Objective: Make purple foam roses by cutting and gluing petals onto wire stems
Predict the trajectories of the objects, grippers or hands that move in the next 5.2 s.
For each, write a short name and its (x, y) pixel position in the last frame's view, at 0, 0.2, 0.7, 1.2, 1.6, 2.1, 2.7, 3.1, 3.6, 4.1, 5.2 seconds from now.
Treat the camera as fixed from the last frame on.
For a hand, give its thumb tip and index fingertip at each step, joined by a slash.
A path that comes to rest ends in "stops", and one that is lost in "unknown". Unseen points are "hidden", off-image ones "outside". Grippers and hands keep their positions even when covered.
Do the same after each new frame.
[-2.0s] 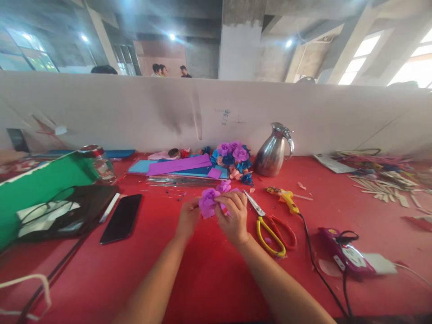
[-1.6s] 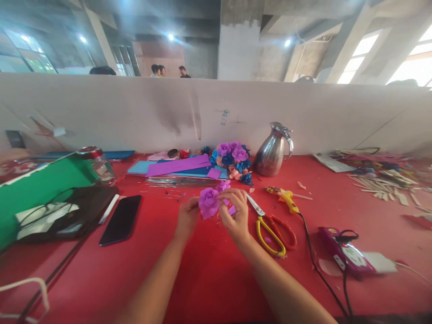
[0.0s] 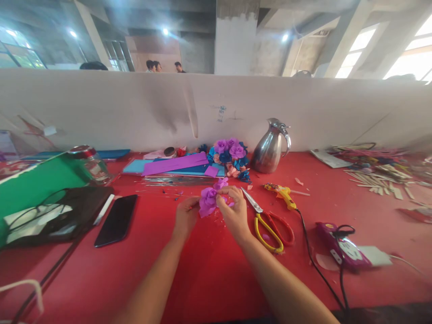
purple foam rose: (208, 201) (209, 201) (213, 204) (213, 205) (214, 207) (214, 208) (210, 204) (207, 203) (213, 210) (216, 213) (209, 200)
left hand: (205, 204)/(207, 202) (206, 205)/(209, 204) (210, 210)/(211, 214) (212, 210)/(211, 213) (215, 211)/(214, 212) (215, 211)/(214, 214) (211, 208)/(211, 208) (208, 206)/(207, 209) (217, 211)/(217, 214) (216, 214)/(215, 220) (202, 202)/(207, 198)

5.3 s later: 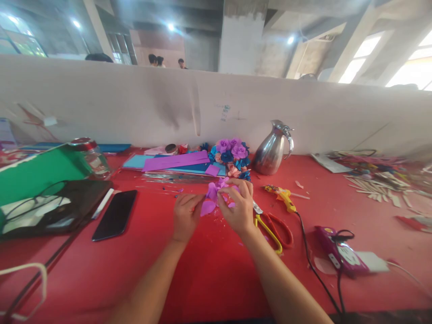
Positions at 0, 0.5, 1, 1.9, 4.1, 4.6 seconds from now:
purple foam rose: (210, 198) (210, 194) (209, 196) (206, 195) hidden (243, 126)
left hand: (203, 200)/(207, 196) (202, 198)/(205, 196) (203, 199)/(206, 197) (202, 200)/(205, 198) (198, 194)/(196, 182) (199, 195)/(199, 184)
right hand: (221, 194)/(218, 194) (215, 202)/(211, 200) (218, 197)/(215, 195) (213, 204)/(211, 197) unknown

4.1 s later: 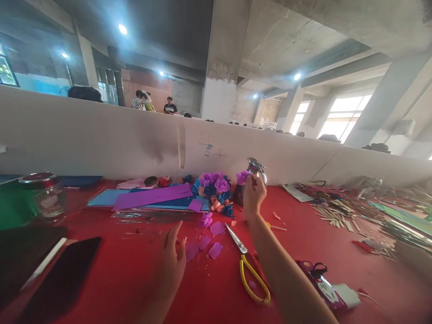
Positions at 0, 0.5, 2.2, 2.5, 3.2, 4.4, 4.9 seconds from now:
purple foam rose: hidden (226, 163) (223, 175) stops
left hand: (183, 237)/(181, 222) (184, 238)/(184, 225) (184, 239)/(189, 230) (179, 237)/(184, 228) unknown

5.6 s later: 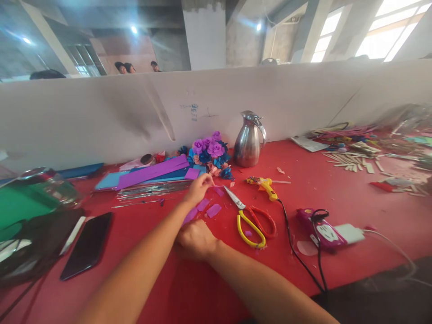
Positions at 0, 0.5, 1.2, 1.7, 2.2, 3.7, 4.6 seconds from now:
left hand: (212, 183)/(213, 186) (188, 189)/(188, 186) (193, 208)/(192, 211) (162, 197)/(160, 197) (170, 203)/(167, 204) (51, 258)/(66, 247) (78, 251)/(86, 238)
right hand: (175, 242)/(179, 244) (193, 205)/(193, 202) (196, 196)/(196, 204) (226, 181)/(229, 179) (222, 183)/(219, 192) (118, 233)/(129, 221) (126, 227)/(132, 229)

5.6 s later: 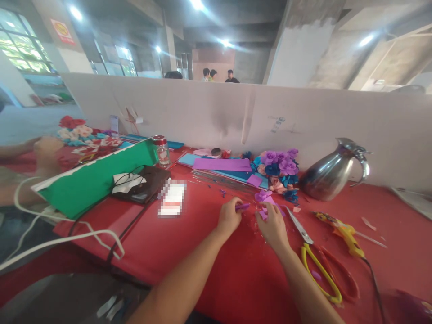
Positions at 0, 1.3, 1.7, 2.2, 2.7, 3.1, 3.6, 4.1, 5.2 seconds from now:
purple foam petal: (243, 207) (249, 211) (248, 211) (248, 208) (249, 208) (251, 213) (250, 212) (248, 211) (253, 210)
left hand: (242, 210)/(244, 206) (251, 211)/(250, 210) (250, 209)/(249, 208) (250, 205)/(247, 207) (250, 205)/(248, 204) (253, 213)/(250, 210) (247, 208)/(249, 205) (244, 207)/(246, 201) (256, 207)/(253, 202)

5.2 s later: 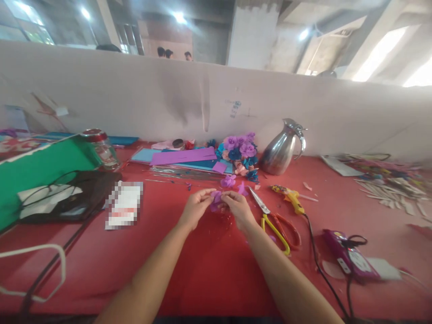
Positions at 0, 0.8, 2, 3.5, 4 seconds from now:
partly made purple foam rose: (228, 182) (228, 182) (228, 182) (214, 192) hidden
purple foam petal: (217, 200) (213, 197) (210, 194) (223, 199) hidden
left hand: (218, 196)/(218, 191) (211, 195)/(210, 186) (206, 196)/(209, 186) (214, 195)/(217, 199) unknown
right hand: (221, 196)/(222, 197) (251, 201)/(249, 200) (240, 195)/(237, 194) (230, 190)/(227, 188) (230, 189)/(227, 190)

